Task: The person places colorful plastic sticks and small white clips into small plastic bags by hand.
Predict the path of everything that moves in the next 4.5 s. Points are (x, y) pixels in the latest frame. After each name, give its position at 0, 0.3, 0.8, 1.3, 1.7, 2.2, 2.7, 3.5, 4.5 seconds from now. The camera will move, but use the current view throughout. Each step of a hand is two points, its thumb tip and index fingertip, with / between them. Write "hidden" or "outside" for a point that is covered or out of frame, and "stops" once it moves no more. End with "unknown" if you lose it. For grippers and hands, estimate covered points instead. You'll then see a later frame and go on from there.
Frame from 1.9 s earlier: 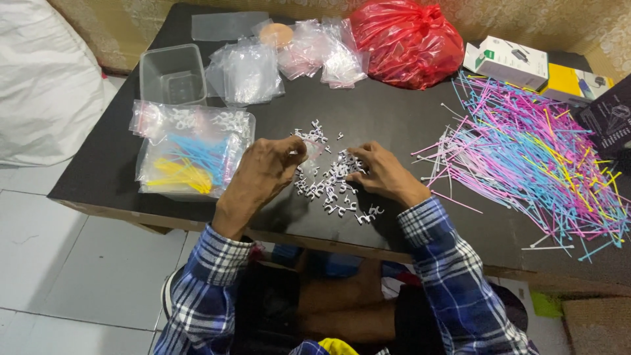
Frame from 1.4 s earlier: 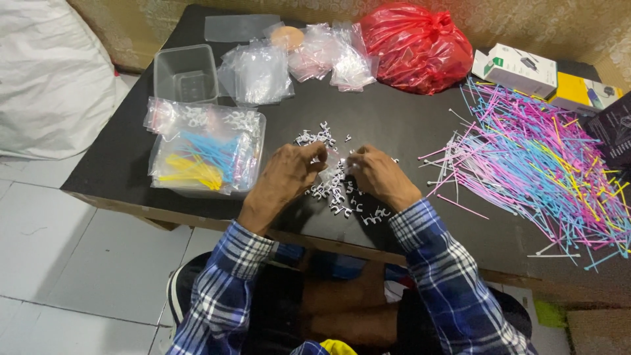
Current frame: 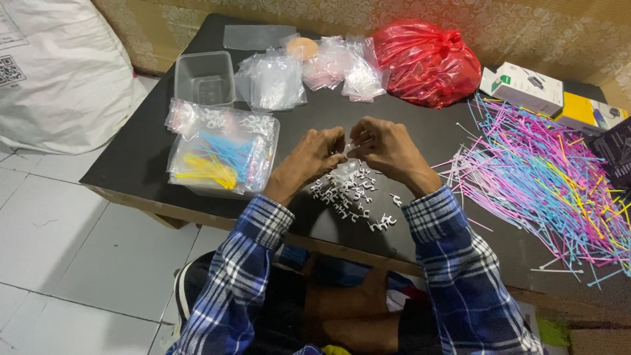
pinch of small white clips: hidden hidden hidden (352, 177) (369, 145) (343, 141) hidden hidden hidden
left hand: (345, 160)/(344, 151) (345, 161)/(344, 153) (333, 153)/(328, 146) (336, 158)/(331, 150) (335, 159)/(331, 150) (338, 158)/(337, 148) (335, 151)/(331, 143) stops
right hand: (347, 153)/(348, 139) (354, 149)/(349, 141) (354, 190)/(353, 159) (361, 180)/(348, 174) (365, 153)/(363, 138) (346, 144)/(339, 134) (365, 155)/(362, 144) (365, 151)/(365, 137) (361, 171)/(356, 167)

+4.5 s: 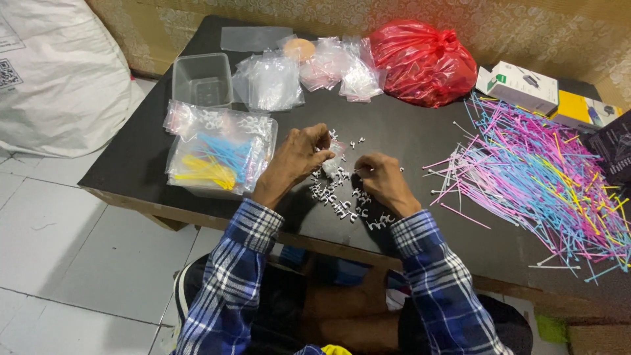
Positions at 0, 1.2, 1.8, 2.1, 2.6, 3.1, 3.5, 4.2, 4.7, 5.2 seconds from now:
small zip bag for white clips: (334, 159) (335, 159) (340, 162) (339, 159) (339, 160) (341, 162) (349, 163) (352, 145) (357, 147) (361, 145)
left hand: (336, 157)/(331, 148) (336, 157)/(332, 148) (342, 159)/(338, 151) (339, 158)/(335, 150) (338, 159)/(334, 153) (342, 157)/(338, 150) (352, 154)/(343, 147) (350, 162)/(345, 153) (355, 162)/(351, 157) (356, 157)/(351, 152)
right hand: (360, 173)/(355, 169) (368, 181)/(362, 176) (359, 143)/(359, 135) (378, 150)/(371, 142) (375, 173)/(370, 168) (350, 146)/(343, 139) (349, 172)/(351, 160) (360, 165)/(363, 152) (364, 157)/(364, 152) (367, 150)/(368, 147)

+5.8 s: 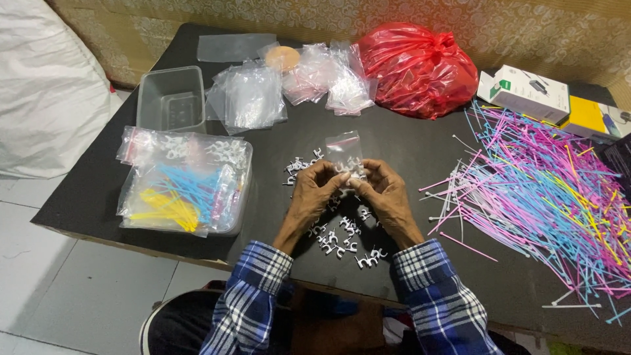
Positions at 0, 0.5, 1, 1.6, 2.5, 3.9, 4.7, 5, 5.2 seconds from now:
small zip bag for white clips: (346, 158) (343, 160) (330, 173) (213, 181) (186, 158) (221, 137) stops
left hand: (346, 176)/(340, 173) (355, 175)/(345, 171) (357, 173)/(351, 175) (280, 158)/(261, 152) (266, 177)/(253, 153) (316, 159)/(318, 145) (314, 164)/(301, 143) (312, 155)/(302, 136) (315, 151)/(298, 128)
right hand: (352, 182)/(359, 162) (352, 186)/(356, 165) (361, 181)/(362, 161) (294, 143)/(300, 130) (260, 138)/(264, 123) (319, 137)/(317, 127) (304, 143)/(295, 133) (314, 132)/(309, 128) (318, 133)/(313, 131)

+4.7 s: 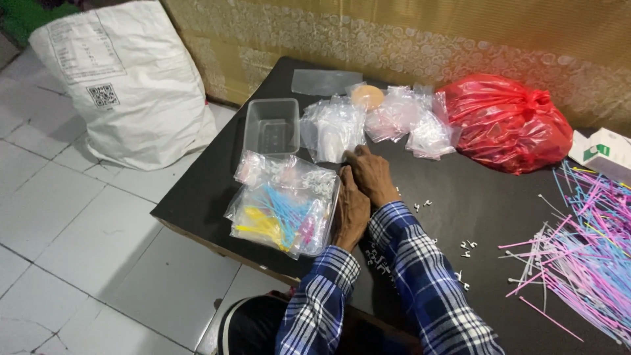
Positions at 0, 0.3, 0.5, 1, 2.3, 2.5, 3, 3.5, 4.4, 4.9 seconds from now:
long clear plastic bag: hidden (341, 145) (346, 139) (357, 143) (394, 148) (407, 146) (419, 141) stops
clear plastic bag: hidden hidden hidden (345, 131) (351, 133) (352, 115) stops
left hand: (356, 188)/(347, 166) (356, 179)/(349, 160) (360, 175)/(346, 152) (363, 167)/(355, 146) (362, 154)/(350, 137) (391, 159)/(376, 134) (401, 157)/(402, 154) (404, 155)/(407, 150) stops
right hand: (350, 165)/(342, 155) (360, 157)/(357, 152) (365, 159)/(360, 156) (379, 157)/(373, 150) (414, 156)/(418, 152) (422, 157)/(425, 150) (429, 160)/(434, 151) (431, 159)/(440, 144) (430, 162)/(430, 146) (431, 157)/(432, 141)

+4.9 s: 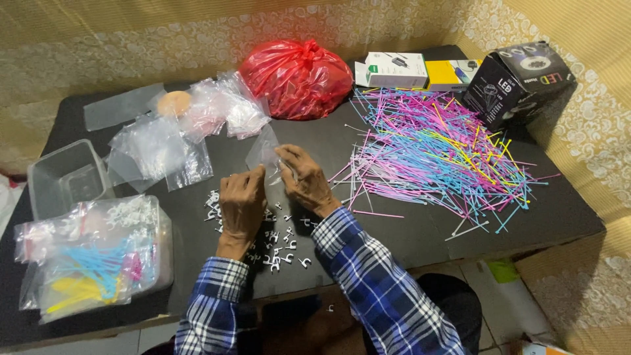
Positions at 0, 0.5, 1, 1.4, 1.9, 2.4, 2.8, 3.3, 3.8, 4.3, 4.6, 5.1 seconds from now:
long clear plastic bag: (264, 154) (290, 168) (299, 176) (304, 175) (303, 175) (303, 178) (303, 176) (302, 175) (303, 176) (298, 173) (299, 172) (302, 169)
left hand: (259, 176)/(263, 171) (271, 178)/(273, 184) (283, 185)/(286, 191) (286, 186)/(288, 191) (284, 187)/(287, 193) (284, 190)/(288, 195) (284, 189)/(286, 195) (285, 186)/(287, 192) (286, 188)/(288, 193) (281, 184)/(284, 190) (282, 182)/(283, 189) (286, 179)/(286, 187)
right hand: (282, 164)/(274, 151) (367, 169)/(356, 156) (366, 156)/(361, 152) (359, 170)/(357, 166) (350, 185)/(347, 183) (363, 160)/(355, 151) (361, 186)/(346, 181) (356, 178)/(353, 180) (350, 186)/(352, 183) (357, 166)/(351, 156) (352, 159)/(352, 154) (352, 146)/(354, 142)

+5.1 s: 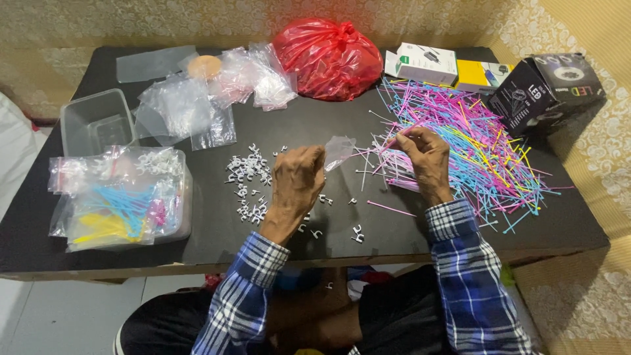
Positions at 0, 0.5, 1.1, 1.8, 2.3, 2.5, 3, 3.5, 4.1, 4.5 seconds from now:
small bunch of pink sticks: (390, 141) (392, 142) (385, 133) (329, 149) (323, 152) (328, 154) (335, 160) stops
pink plastic stick: (391, 208) (391, 208) (391, 208) (391, 208) (391, 208) (391, 208) (391, 208) (381, 209) (379, 202) (379, 200)
right hand: (394, 135)/(396, 132) (402, 141)/(405, 139) (385, 131)/(384, 129) (352, 165)/(350, 157) (368, 122)/(367, 118) (396, 128)/(397, 127) (375, 185)/(372, 180) (380, 214)/(380, 204) (385, 213)/(387, 205) (381, 204)/(387, 202)

